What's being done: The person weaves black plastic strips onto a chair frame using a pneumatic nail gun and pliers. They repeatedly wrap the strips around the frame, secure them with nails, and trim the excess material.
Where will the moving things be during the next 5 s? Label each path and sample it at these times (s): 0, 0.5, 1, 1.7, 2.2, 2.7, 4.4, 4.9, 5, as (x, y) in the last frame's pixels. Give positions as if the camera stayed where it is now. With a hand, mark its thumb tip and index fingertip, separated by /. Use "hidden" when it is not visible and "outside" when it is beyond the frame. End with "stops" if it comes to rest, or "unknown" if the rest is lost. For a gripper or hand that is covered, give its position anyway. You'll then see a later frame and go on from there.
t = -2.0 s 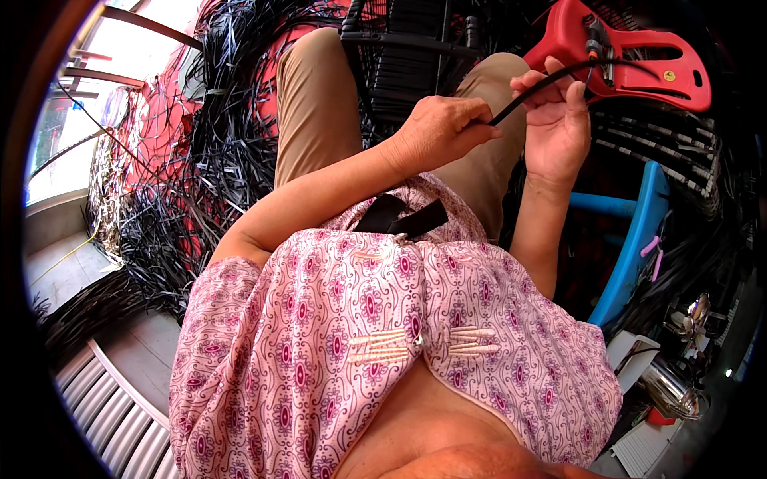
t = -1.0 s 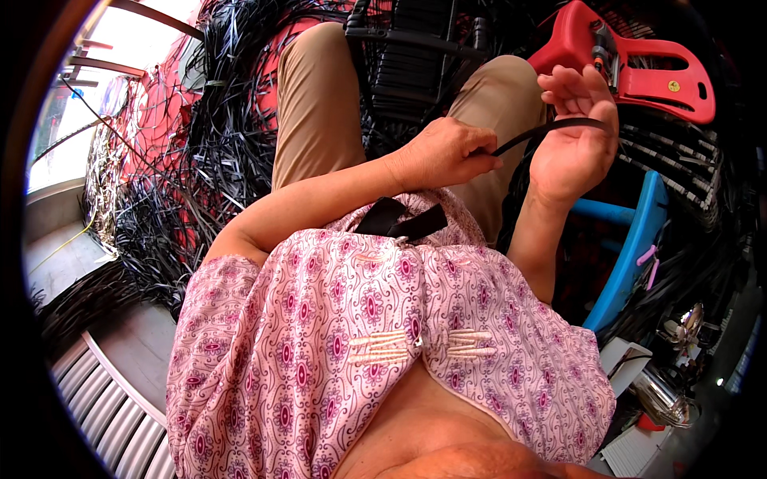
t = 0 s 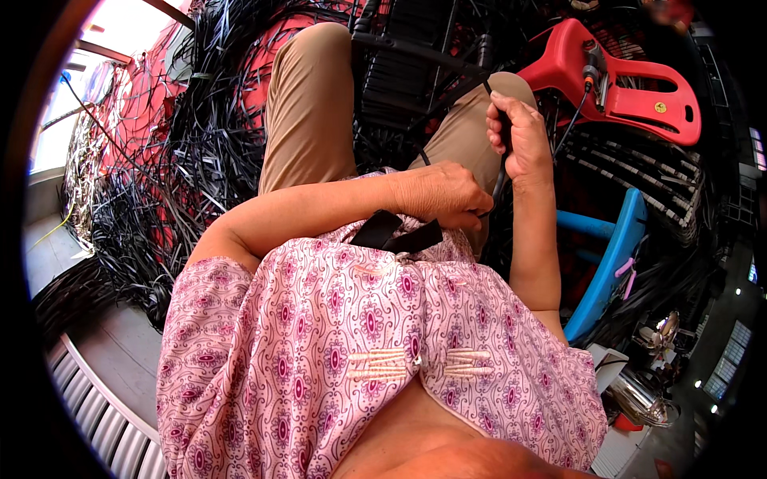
black woven chair frame: (413, 66) (413, 66) (413, 66) (413, 66) (413, 66) (413, 66) (402, 83) (420, 73) (418, 70)
long black plastic strip: (503, 138) (503, 135) (507, 133) (472, 77) (484, 74) (483, 63) (477, 72) (482, 61) (480, 58)
left hand: (474, 227)/(464, 212) (477, 224)/(466, 208) (481, 218)/(472, 204) (468, 45)/(464, 40) (484, 65)/(474, 55) outside (498, 34)/(480, 31) (500, 33)/(476, 31) (499, 26)/(473, 24)
right hand: (495, 92)/(491, 111) (498, 84)/(499, 104) (506, 84)/(502, 99) (486, 71)/(474, 85) (482, 87)/(474, 99) (449, 120)/(459, 105) (460, 85)/(473, 78) (470, 88)/(474, 84) (468, 85)/(472, 84)

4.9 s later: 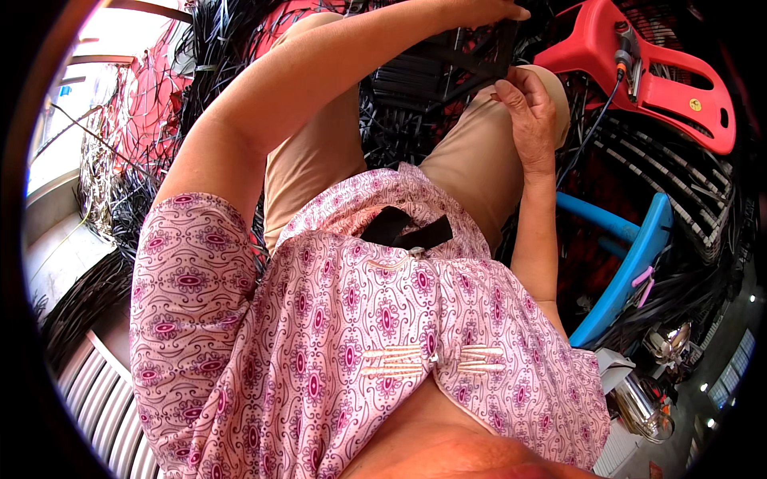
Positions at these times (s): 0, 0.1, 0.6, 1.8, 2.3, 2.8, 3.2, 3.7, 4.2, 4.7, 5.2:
grey pneumatic nail gun: (627, 50) (627, 50) (627, 50) (627, 48) (687, 88) (589, 149) (586, 136) (587, 130) (589, 132) (586, 130) (572, 104)
black woven chair frame: (437, 62) (436, 59) (446, 8) outside (442, 44) (428, 55) (423, 59) (420, 56) (422, 57) (424, 58) (431, 57)
long black plastic strip: (506, 50) (504, 48) (486, 45) (498, 20) (506, 46) (515, 28) stops
left hand: (525, 17)/(498, 14) (524, 11)/(494, 7) (516, 28)/(488, 32) (505, 57)/(495, 63) (516, 12)/(500, 27) (418, 61)/(395, 30) (424, 62)/(397, 41) (426, 64)/(400, 43) unknown
right hand: (493, 82)/(498, 75) (491, 78)/(496, 75) (485, 77)/(489, 82) (615, 54)/(630, 57) (687, 89)/(684, 86) (581, 181)/(584, 180) (576, 164)/(582, 153) (578, 157)/(581, 135) (578, 159)/(585, 143) (577, 156)/(583, 142) (559, 126)/(567, 130)

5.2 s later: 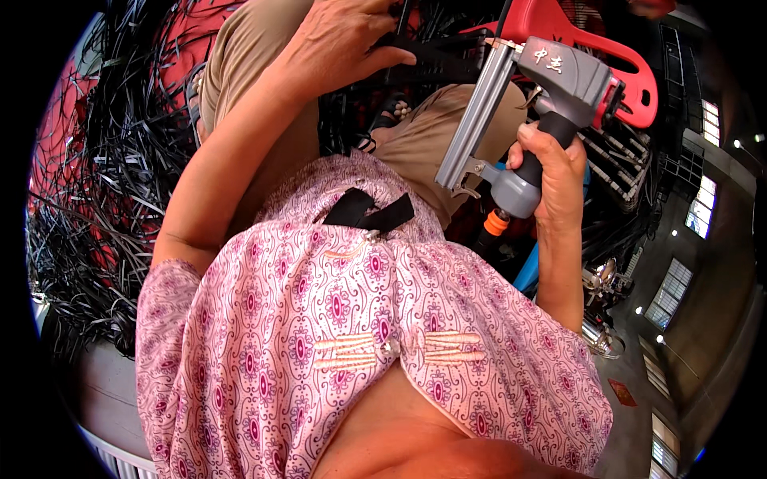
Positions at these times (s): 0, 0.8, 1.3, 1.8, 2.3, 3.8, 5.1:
grey pneumatic nail gun: (546, 114) (555, 146) (557, 142) (562, 136) (556, 137) (563, 64) (604, 94)
black woven chair frame: (410, 50) (414, 49) (416, 50) (418, 49) (418, 51) (391, 36) (389, 33)
long black plastic strip: (501, 19) (501, 19) (501, 19) (501, 19) (501, 19) (501, 19) (502, 51)
left hand: (404, 62)/(375, 36) (401, 60)/(371, 36) (404, 60)/(373, 36) (402, 61)/(372, 36) (400, 61)/(373, 36) (494, 6)/outside (510, 30)/(504, 33)
right hand: (528, 128)/(531, 130) (538, 172)/(541, 162) (541, 167)/(545, 159) (545, 155)/(537, 125) (539, 153)/(531, 119) (563, 62)/(564, 54) (497, 104)/(507, 92)

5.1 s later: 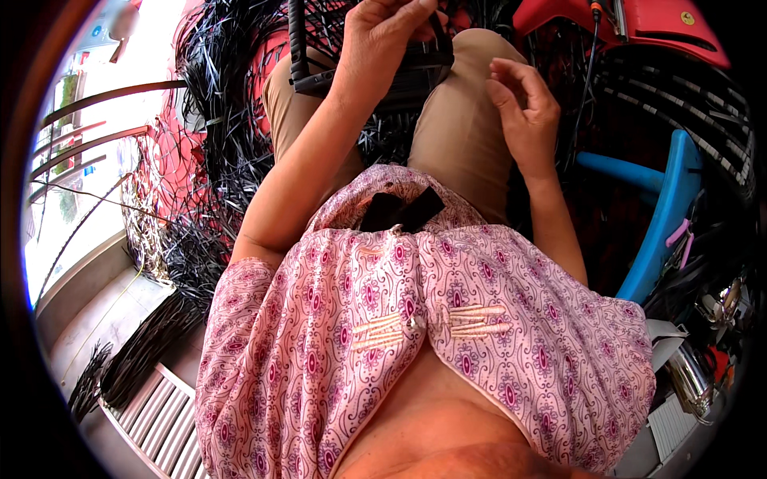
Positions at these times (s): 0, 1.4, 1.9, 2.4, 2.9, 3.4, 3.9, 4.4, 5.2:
pink-handled cutting pliers: (683, 238) (578, 116) (555, 116) (504, 70) (492, 62) (488, 60) (687, 139) (689, 242) (684, 223)
black woven chair frame: (378, 57) (378, 57) (378, 57) (381, 67) (375, 77) (372, 76) (374, 73) (374, 73) (365, 82)
long black plastic strip: (437, 26) hidden hidden (436, 10) (435, 25) (431, 32) (492, 55) (547, 85) hidden
left hand: (427, 2)/(425, 9) (531, 135)/(536, 99) (458, 23)/outside outside (444, 0)/outside (445, 12)/(433, 8) outside (523, 127)/(514, 123) (361, 73)/(345, 51)
right hand: (491, 82)/(499, 64) (571, 158)/(564, 127) (550, 163)/(517, 89) (510, 97)/(513, 52) (512, 85)/(501, 39) (523, 75)/(503, 40) (665, 120)/(690, 125) (629, 131)/(631, 112) (677, 200)/(703, 218)

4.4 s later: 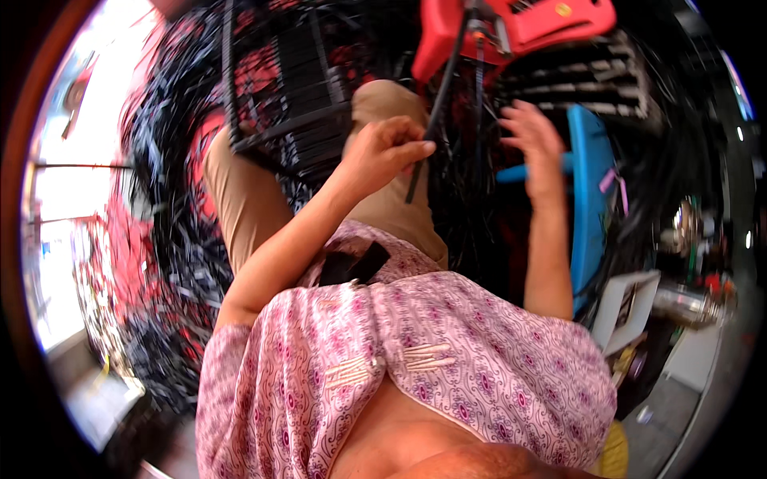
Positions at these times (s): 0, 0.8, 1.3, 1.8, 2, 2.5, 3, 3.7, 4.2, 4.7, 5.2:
black woven chair frame: (294, 96) (291, 141) (282, 139) (275, 136) (262, 118) (294, 129) (295, 138) (296, 135) (288, 129) stops
short black plastic strip: hidden hidden hidden (325, 180) (326, 166) (375, 186) (369, 107) (313, 68) (314, 72) (315, 82) (335, 93)
left hand: (427, 149)/(419, 148) (284, 135)/(269, 118) unknown
right hand: (522, 120)/(522, 106) (592, 160)/(624, 163) (371, 108)/(384, 95) (334, 174)/(332, 173) (324, 184)/(318, 184) (341, 156)/(345, 176) (308, 72)/(317, 91) (291, 46)/(294, 59) (288, 36)/(296, 43) (297, 68)/(307, 72) (300, 89)/(301, 93)

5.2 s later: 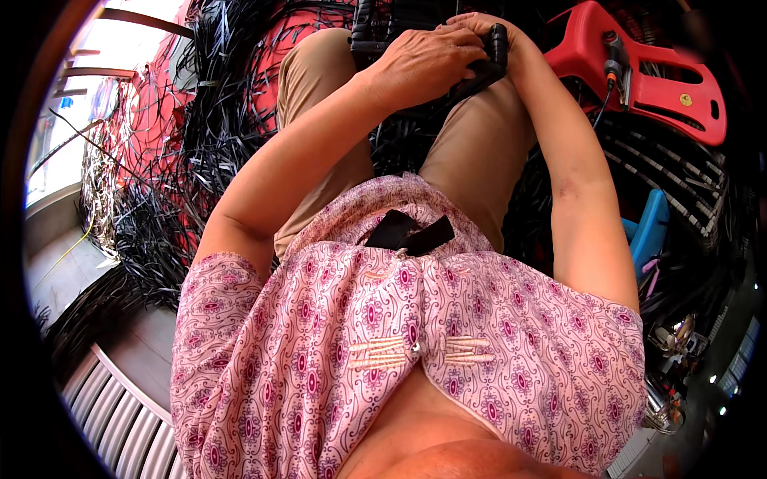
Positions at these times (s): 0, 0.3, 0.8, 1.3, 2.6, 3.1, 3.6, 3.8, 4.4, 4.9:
black woven chair frame: (425, 62) (425, 80) (416, 82) (423, 84) (413, 79) (413, 78) (420, 78) (423, 76) (419, 69) (418, 71)
short black plastic strip: (485, 57) (496, 62) (470, 85) (493, 41) (468, 85) (465, 62) (471, 14) (473, 18) (486, 68) (485, 57)
left hand: (471, 74)/(486, 54) (470, 73)/(479, 59) (473, 76)/(481, 74) (464, 64)/(458, 41) (466, 73)/(469, 72) (476, 61)/(473, 66) (472, 47)/(470, 29) (468, 72)/(474, 45) (469, 66)/(468, 53) (469, 46)/(476, 54)
right hand: (441, 30)/(439, 34) (513, 10)/(520, 5) (465, 106)/(463, 87) (482, 24)/(490, 23) (471, 92)/(461, 81) (461, 76)/(463, 67) (479, 27)/(477, 26) (469, 32)/(465, 30) (483, 90)/(491, 76) (481, 69)/(488, 48)

